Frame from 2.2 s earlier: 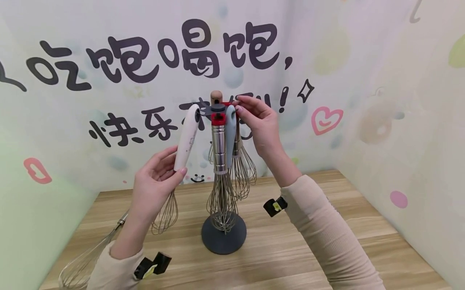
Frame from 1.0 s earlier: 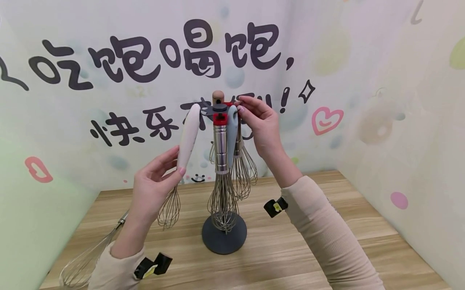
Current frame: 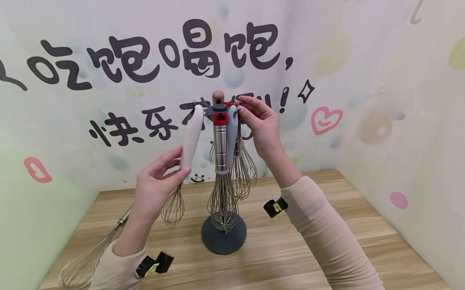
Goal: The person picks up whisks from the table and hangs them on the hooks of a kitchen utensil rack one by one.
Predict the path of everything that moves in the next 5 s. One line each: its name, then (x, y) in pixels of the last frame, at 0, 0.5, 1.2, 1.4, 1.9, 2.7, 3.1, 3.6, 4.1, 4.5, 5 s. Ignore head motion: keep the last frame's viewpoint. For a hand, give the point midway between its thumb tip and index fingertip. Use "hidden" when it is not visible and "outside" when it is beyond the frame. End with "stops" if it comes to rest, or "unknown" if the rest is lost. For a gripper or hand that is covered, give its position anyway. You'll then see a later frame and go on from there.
white-handled whisk: (186, 162) (187, 162) (192, 162) (194, 162) (200, 162) (202, 163) stops
left hand: (187, 158) (186, 159) (192, 160) (195, 160) (200, 163) (201, 164) (200, 164) (195, 163) (178, 160) (160, 164) (139, 179)

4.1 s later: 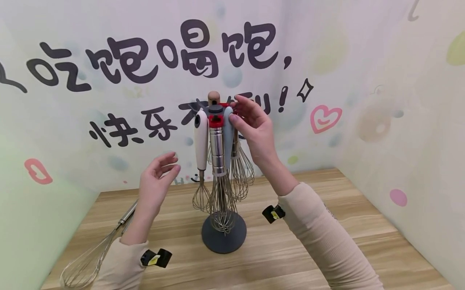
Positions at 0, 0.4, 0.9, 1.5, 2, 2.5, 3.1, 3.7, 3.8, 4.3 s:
small steel whisk: (125, 232) (125, 232) (125, 232) (125, 232) (133, 223) (132, 225) (132, 223) (130, 215) (132, 212) (144, 198)
left hand: (177, 160) (160, 164) (139, 179) (133, 207) (132, 217) (132, 221) (131, 221) (135, 209) (137, 206) (143, 196)

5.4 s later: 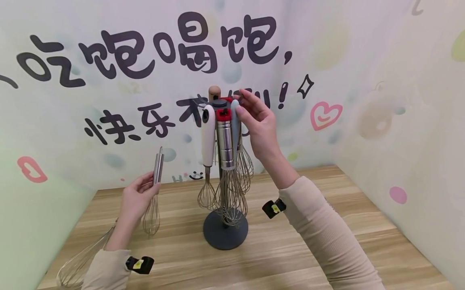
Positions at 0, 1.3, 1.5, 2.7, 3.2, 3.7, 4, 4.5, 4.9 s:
small steel whisk: (156, 184) (169, 179) (169, 178) (177, 172) (182, 167) (186, 157) (186, 157) (187, 157) (191, 156)
left hand: (157, 177) (170, 170) (171, 169) (179, 163) (184, 157) (188, 146) (189, 145) (190, 144) (192, 145)

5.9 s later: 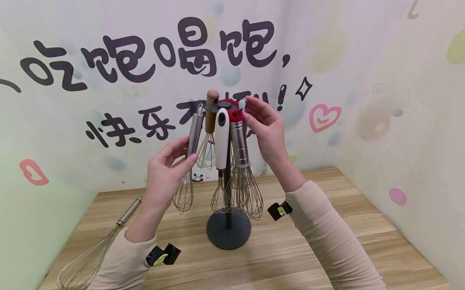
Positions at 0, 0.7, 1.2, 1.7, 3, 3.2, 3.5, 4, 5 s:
small steel whisk: (190, 158) (191, 156) (193, 158) (197, 158) (204, 160) stops
left hand: (192, 147) (193, 146) (196, 148) (199, 149) (205, 157) (205, 158) (206, 159) (202, 160) (164, 163)

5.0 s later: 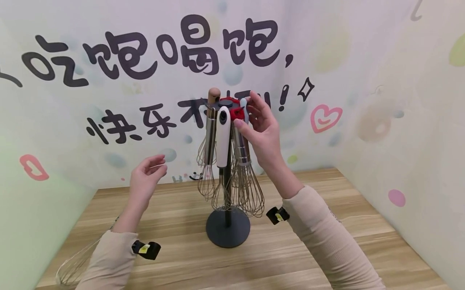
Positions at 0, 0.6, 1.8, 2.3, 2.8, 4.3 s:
large steel whisk: (98, 240) (98, 240) (98, 240) (98, 240) (98, 240) (114, 222)
left hand: (164, 161) (141, 174) (115, 208) (110, 214) (114, 217) (121, 219)

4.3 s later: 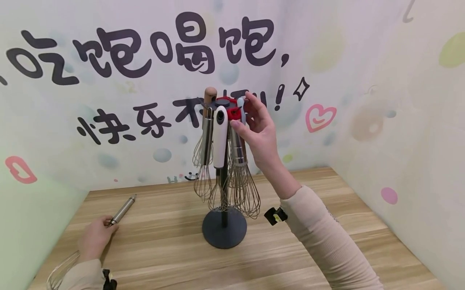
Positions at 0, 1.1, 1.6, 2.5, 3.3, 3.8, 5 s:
large steel whisk: (109, 226) (105, 225) (105, 222) (129, 188) (159, 162) (163, 157) (179, 157)
left hand: (115, 221) (111, 217) (111, 212) (129, 177) (155, 155) (162, 150) (179, 149)

